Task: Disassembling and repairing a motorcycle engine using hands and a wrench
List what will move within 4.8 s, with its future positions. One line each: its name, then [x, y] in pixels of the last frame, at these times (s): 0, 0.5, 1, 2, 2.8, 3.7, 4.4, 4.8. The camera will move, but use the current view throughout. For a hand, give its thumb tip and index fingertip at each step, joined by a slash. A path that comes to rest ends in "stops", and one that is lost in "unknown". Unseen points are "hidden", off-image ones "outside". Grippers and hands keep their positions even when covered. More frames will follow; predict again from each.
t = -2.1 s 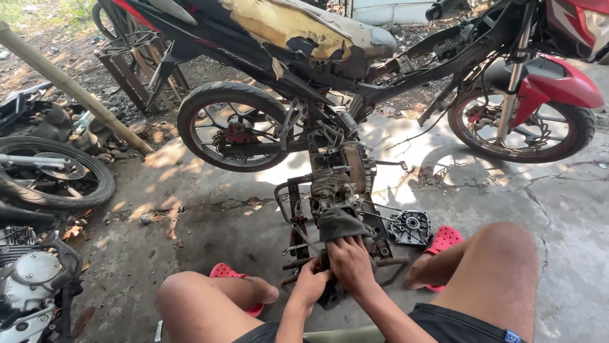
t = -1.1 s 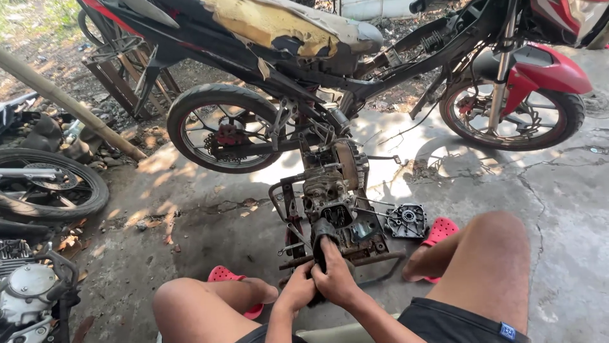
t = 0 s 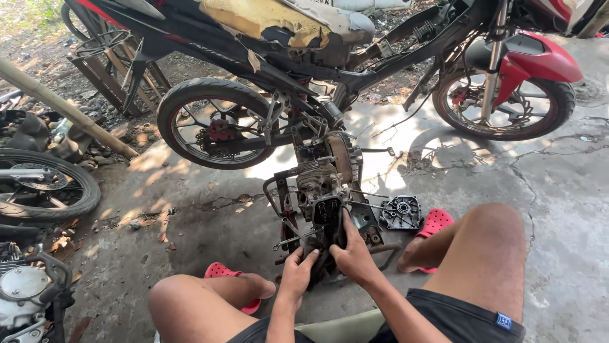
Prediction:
dark grey rag: [325, 250] [331, 261] [330, 258] [332, 260] [330, 269] [322, 279] [327, 276] [329, 264]
left hand: [314, 253]/[320, 249] [320, 259]/[325, 254] [324, 259]/[328, 254] [323, 260]/[328, 256] [324, 266]/[329, 260] [319, 262]/[325, 254] [291, 255]/[286, 252] [303, 248]/[301, 241]
right hand: [338, 247]/[344, 211] [340, 234]/[344, 216] [334, 222]/[341, 207] [343, 220]/[346, 208] [338, 245]/[334, 221] [331, 262]/[322, 232] [339, 242]/[335, 255] [353, 244]/[346, 243]

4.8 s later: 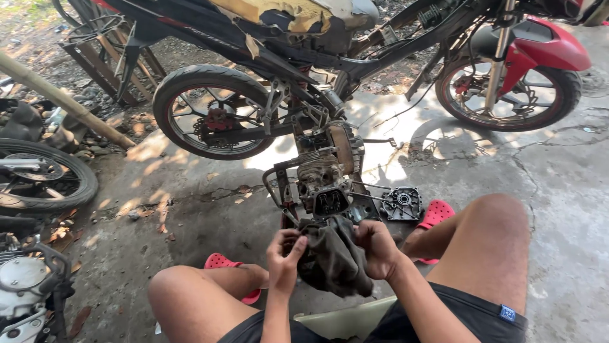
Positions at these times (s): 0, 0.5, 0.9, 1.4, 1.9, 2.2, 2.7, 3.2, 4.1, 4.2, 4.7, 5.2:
dark grey rag: [332, 257] [344, 270] [337, 255] [334, 253] [334, 245] [335, 247] [335, 249] [337, 254] [333, 248] [333, 249] [323, 288] [328, 290]
left hand: [306, 242]/[304, 234] [316, 243]/[320, 245] [324, 245]/[338, 247] [320, 245]/[333, 241] [322, 242]/[336, 241] [322, 242]/[334, 240] [328, 244]/[340, 241] [330, 247]/[341, 244] [324, 244]/[334, 240] [324, 244]/[334, 241] [318, 261]/[315, 271] [326, 266]/[320, 279]
right hand: [357, 237]/[350, 236] [345, 245]/[339, 240] [335, 249]/[332, 245] [328, 250]/[331, 244] [333, 251]/[338, 248] [333, 248]/[340, 243] [336, 249]/[340, 248] [336, 251]/[345, 253] [331, 252]/[340, 253] [331, 251]/[340, 252] [331, 230]/[340, 229] [323, 214]/[334, 220]

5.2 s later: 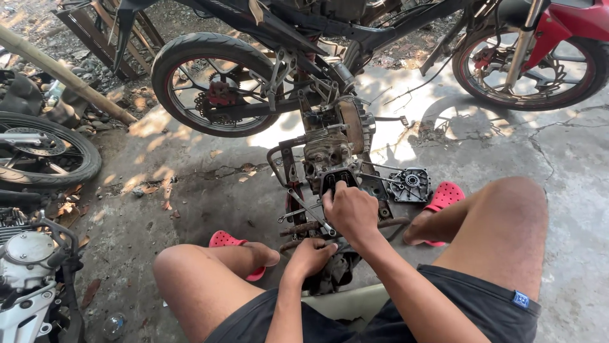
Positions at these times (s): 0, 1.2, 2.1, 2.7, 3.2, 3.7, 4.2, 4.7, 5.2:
dark grey rag: [333, 271] [323, 269] [285, 155] [286, 164] stops
silver offset ring wrench: [301, 204] [301, 204] [301, 204] [308, 211] [303, 204] [339, 222] [358, 200] [360, 196] [353, 184]
left hand: [331, 246]/[325, 259] [306, 215]/[311, 223] [278, 157]/[267, 162] [280, 179]/[268, 175] [288, 204]/[282, 201] [296, 222]/[298, 213] [322, 264]/[322, 259] stops
right hand: [331, 193]/[341, 200] [318, 210]/[316, 232] [330, 222]/[324, 220] [327, 225]/[330, 222] [314, 216]/[318, 208] [366, 229]/[363, 226] [385, 213]/[377, 204] [396, 203]/[387, 196] [389, 170]/[386, 183]

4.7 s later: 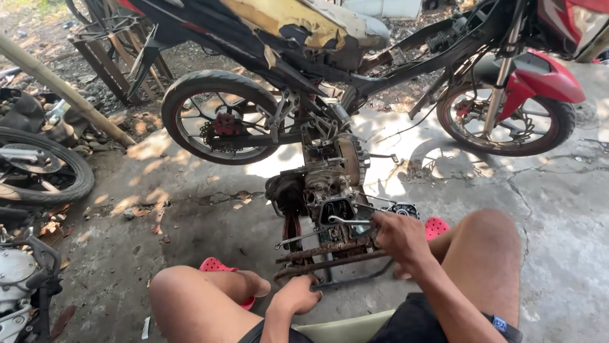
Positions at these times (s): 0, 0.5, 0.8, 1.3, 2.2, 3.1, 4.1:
silver offset ring wrench: [354, 222] [349, 210] [346, 211] [344, 227] [329, 260] [339, 253] [349, 222]
left hand: [316, 293]/[313, 284] [316, 293]/[314, 286] [315, 294]/[313, 285] [315, 293]/[313, 286] [325, 263]/[326, 243] [337, 287]/[346, 276] [320, 294]/[319, 285]
right hand: [386, 229]/[378, 223] [380, 199]/[378, 210] [374, 197]/[373, 207] [363, 247]/[357, 245] [358, 257]/[345, 252] [342, 248]/[333, 248] [365, 230]/[356, 221]

